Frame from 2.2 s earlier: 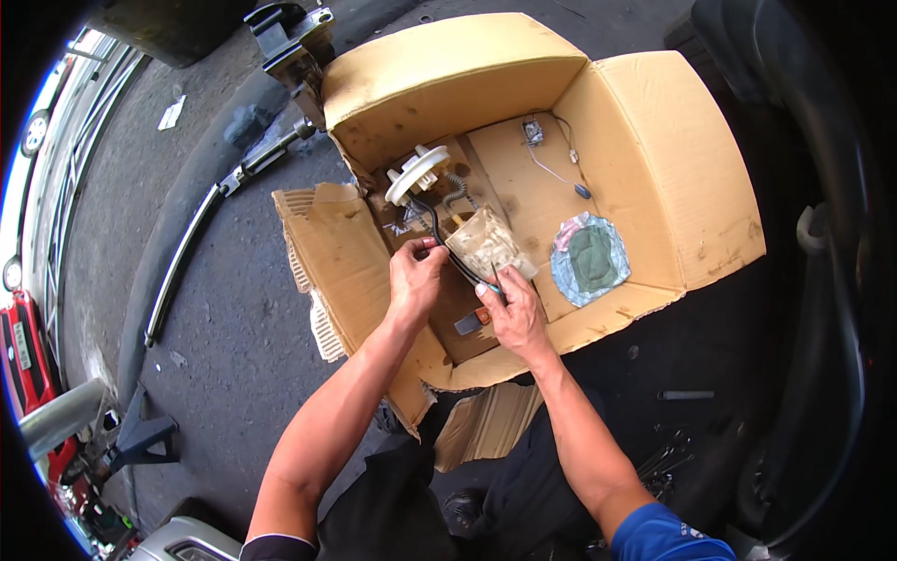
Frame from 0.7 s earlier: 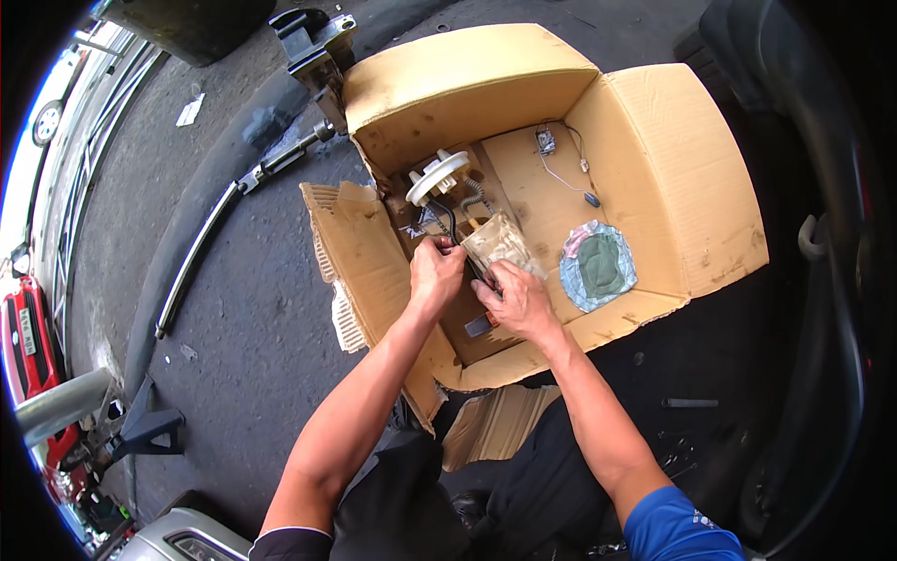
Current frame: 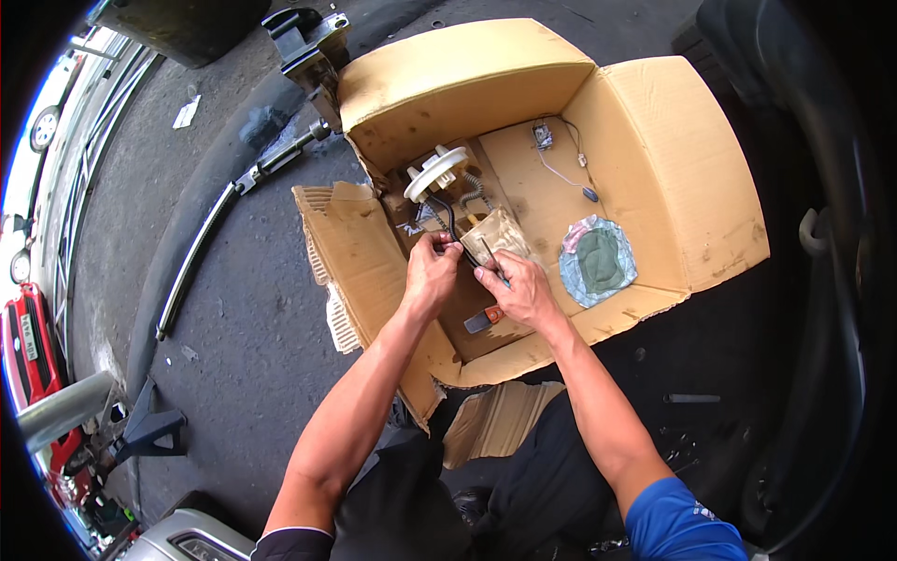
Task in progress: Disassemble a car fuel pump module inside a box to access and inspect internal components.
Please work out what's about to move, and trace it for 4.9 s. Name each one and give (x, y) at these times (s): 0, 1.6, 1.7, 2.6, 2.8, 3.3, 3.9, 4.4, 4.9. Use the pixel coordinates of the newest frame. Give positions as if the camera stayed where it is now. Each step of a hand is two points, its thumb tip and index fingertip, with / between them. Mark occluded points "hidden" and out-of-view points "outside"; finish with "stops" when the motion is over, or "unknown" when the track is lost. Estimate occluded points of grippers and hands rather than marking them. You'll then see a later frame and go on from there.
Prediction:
white fuel pump module: (469, 213) (473, 213) (473, 214) (474, 217) (474, 215) (470, 218) (466, 226) (488, 190) (507, 212)
thin metal pick tool: (491, 255) (478, 266) (478, 266) (466, 281) (478, 262) (504, 255) (529, 248) (535, 228) hidden
left hand: (462, 242)/(451, 238) (459, 246)/(451, 241) (458, 246)/(451, 242) (452, 248)/(452, 243) (454, 247)/(454, 242) (438, 230)/(444, 231) (441, 218)/(431, 208) (464, 217)/(462, 186) (471, 240)/(478, 212)
right hand: (483, 271)/(494, 270) (478, 276)/(490, 274) (477, 276)/(489, 274) (466, 280)/(484, 281) (472, 273)/(487, 275) (487, 272)/(500, 277) (518, 251)/(506, 251) (519, 227)/(506, 220) (529, 226)/(513, 219)

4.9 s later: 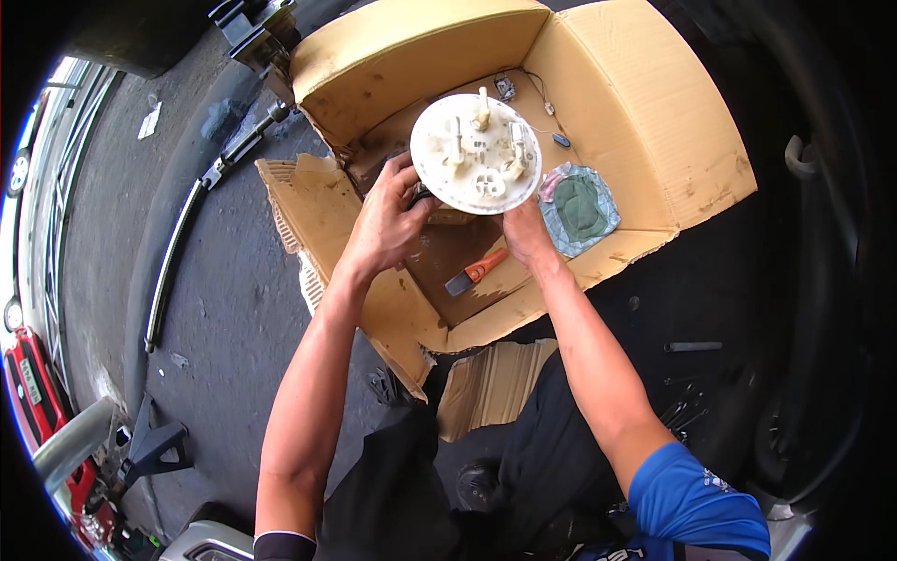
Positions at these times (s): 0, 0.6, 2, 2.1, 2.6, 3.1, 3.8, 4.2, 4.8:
white fuel pump module: (469, 165) (464, 158) (459, 149) (456, 149) (444, 141) (439, 141) (424, 177) (485, 188) (501, 166)
thin metal pick tool: hidden hidden (518, 211) (508, 212) (495, 194) (499, 188) (483, 210) (474, 198) (506, 180)
left hand: (434, 197)/(438, 168) (441, 198)/(434, 169) (452, 192)/(439, 180) (450, 189)/(436, 179) (423, 152)/(425, 160) (416, 163)/(418, 163) (405, 224)/(377, 178) (420, 245)/(506, 110) (482, 189)/(524, 102)
right hand: (495, 179)/(478, 174) (480, 163)/(470, 145) (515, 228)/(512, 218) (510, 222)/(505, 215) (501, 210)/(495, 206) (508, 210)/(505, 210) (483, 233)/(479, 234) (465, 231)/(470, 232) (506, 206)/(511, 213)

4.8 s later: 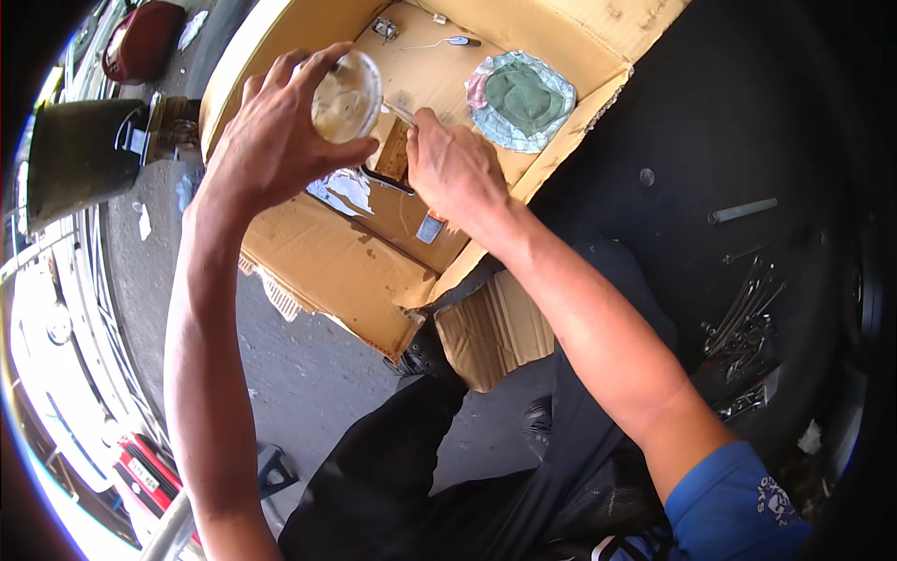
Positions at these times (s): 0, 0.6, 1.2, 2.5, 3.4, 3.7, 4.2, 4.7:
white fuel pump module: (353, 112) (355, 119) (346, 131) (329, 154) (327, 145) (342, 137) (345, 131) (359, 112)
thin metal pick tool: (399, 114) hidden hidden (422, 133) (431, 228) (437, 130) (409, 101) (409, 86)
left hand: (355, 142)/(338, 43) (363, 157)/(343, 53) (340, 170)/(344, 61) (329, 215)/(332, 87) (405, 262)/(399, 247) (341, 189)/(303, 83) (335, 136)/(317, 43) (350, 111)/(327, 33)
right hand: (411, 138)/(426, 141) (397, 145)/(407, 152) (414, 128)/(410, 131) (430, 137)/(434, 137) (429, 217)/(423, 224) (424, 139)/(413, 137) (406, 108)/(396, 103) (398, 95)/(405, 91)

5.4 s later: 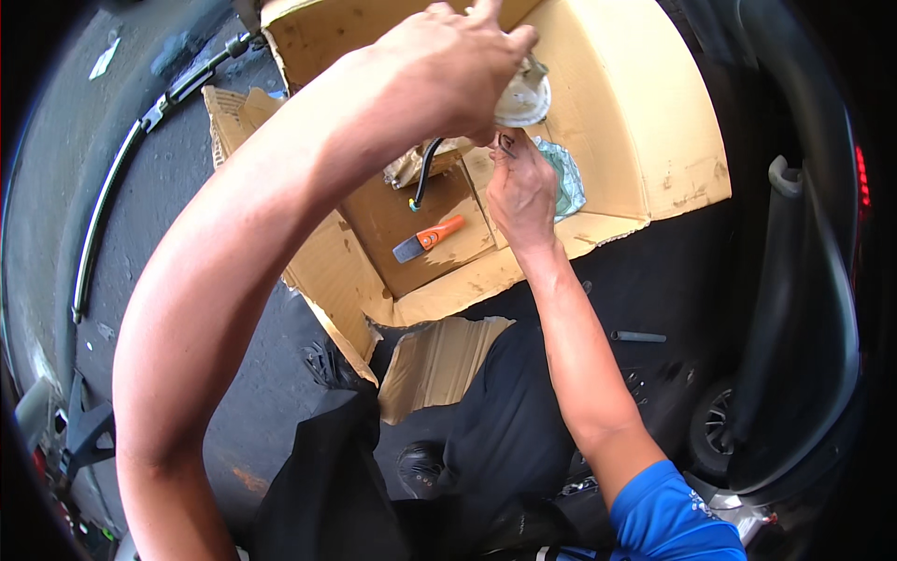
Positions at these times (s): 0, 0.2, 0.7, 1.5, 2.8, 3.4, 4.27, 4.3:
white fuel pump module: (491, 112) (484, 113) (456, 117) (419, 131) (419, 133) (413, 137) (363, 150) (363, 150)
thin metal pick tool: (505, 144) (515, 144) (490, 162) (477, 173) (463, 177) (456, 195) stops
left hand: (467, 123)/(498, 46) (451, 123)/(510, 35) (424, 148)/(495, 56) (384, 178)/(469, 77) (415, 182)/(458, 79) (400, 189)/(450, 81) (283, 211)/(364, 113) (283, 210)/(363, 110)
right hand: (497, 137)/(497, 130) (500, 134)/(493, 134) (483, 160)/(482, 147) (468, 170)/(469, 159) (463, 190)/(466, 168) (455, 198)/(461, 172) (460, 187)/(439, 187) (459, 186)/(436, 188)

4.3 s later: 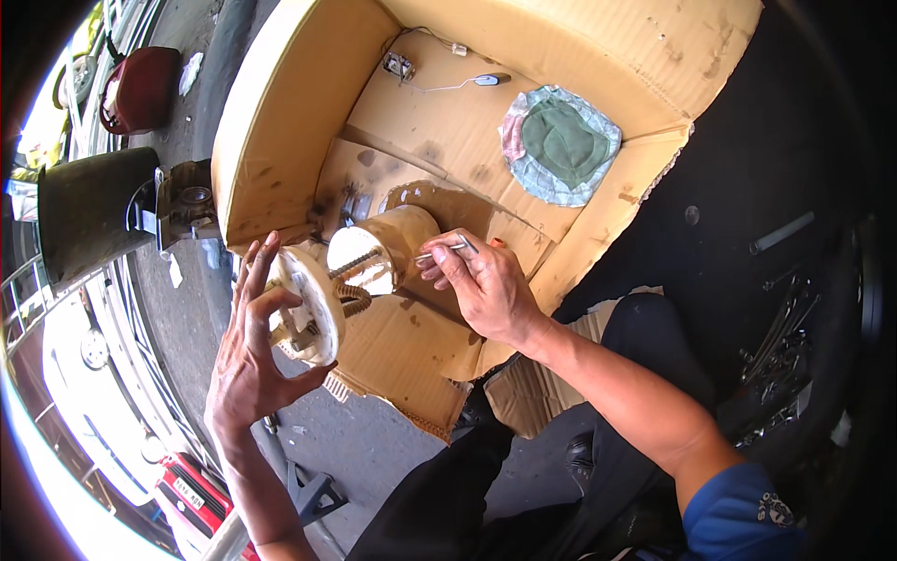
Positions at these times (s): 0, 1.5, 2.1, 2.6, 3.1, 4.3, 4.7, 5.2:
white fuel pump module: (348, 273) (350, 264) (364, 250) (371, 253) (376, 259) (358, 262) (332, 259) (342, 273)
thin metal pick tool: (443, 251) (455, 219) (444, 218) (445, 280) hidden (462, 242) (454, 239) (447, 239)
left hand: (321, 358)/(293, 293) (356, 318)/(315, 249) (365, 301)/(323, 224) (370, 309)/(333, 235) (368, 309)/(335, 239) (375, 316)/(310, 205) (301, 326)/(259, 219) (333, 335)/(296, 239)
right hand: (436, 250)/(427, 255) (457, 204)/(439, 221) (424, 234)/(433, 233) (445, 267)/(427, 254) (444, 265)/(428, 252) (456, 249)/(445, 235) (462, 245)/(454, 245) (459, 248)/(452, 242)

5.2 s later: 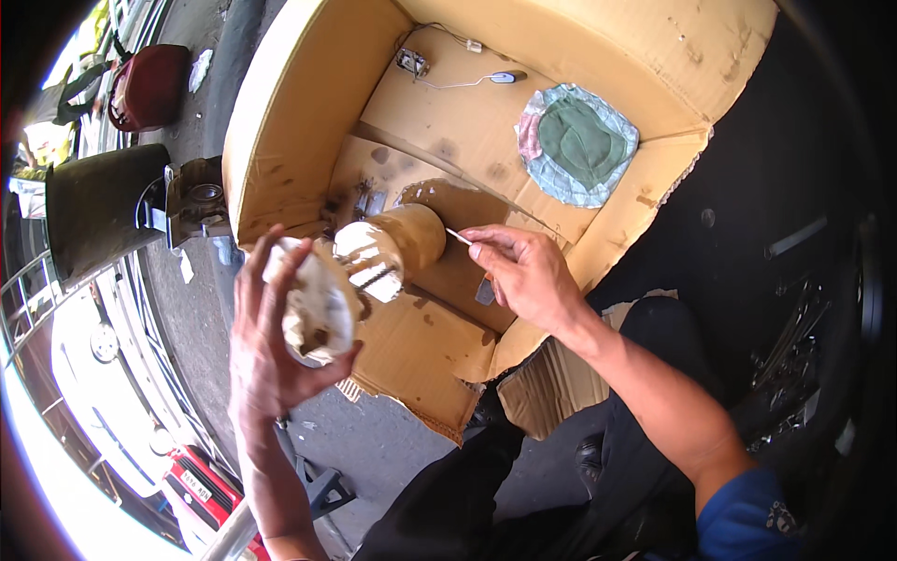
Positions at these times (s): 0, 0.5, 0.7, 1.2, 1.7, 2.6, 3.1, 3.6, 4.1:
white fuel pump module: (353, 273) (381, 302) (375, 299) (361, 285) (353, 280) (341, 283) stops
thin metal pick tool: (461, 238) (416, 278) (409, 267) (396, 239) (380, 215) hidden hidden hidden (442, 431)
green and blue cloth rag: (577, 144) (577, 144) (577, 144) (577, 144) (577, 144) (577, 144) (557, 177) (454, 401) (388, 440)
left hand: (344, 337)/(305, 240) (402, 381)/(357, 303) (396, 376)/(341, 290) (378, 346)/(314, 241) (366, 331)/(312, 220) (354, 442)/(274, 417) (504, 346)/(483, 296) (457, 373)/(450, 339) (364, 420)/(389, 406)
right hand: (473, 248)/(466, 242) (423, 296)/(419, 269) (419, 293)/(413, 258) (412, 278)/(412, 232) (406, 222)/(403, 219) (571, 185)/(566, 171) (572, 170)/(584, 170) (481, 416)/(458, 392) (450, 446)/(438, 430)

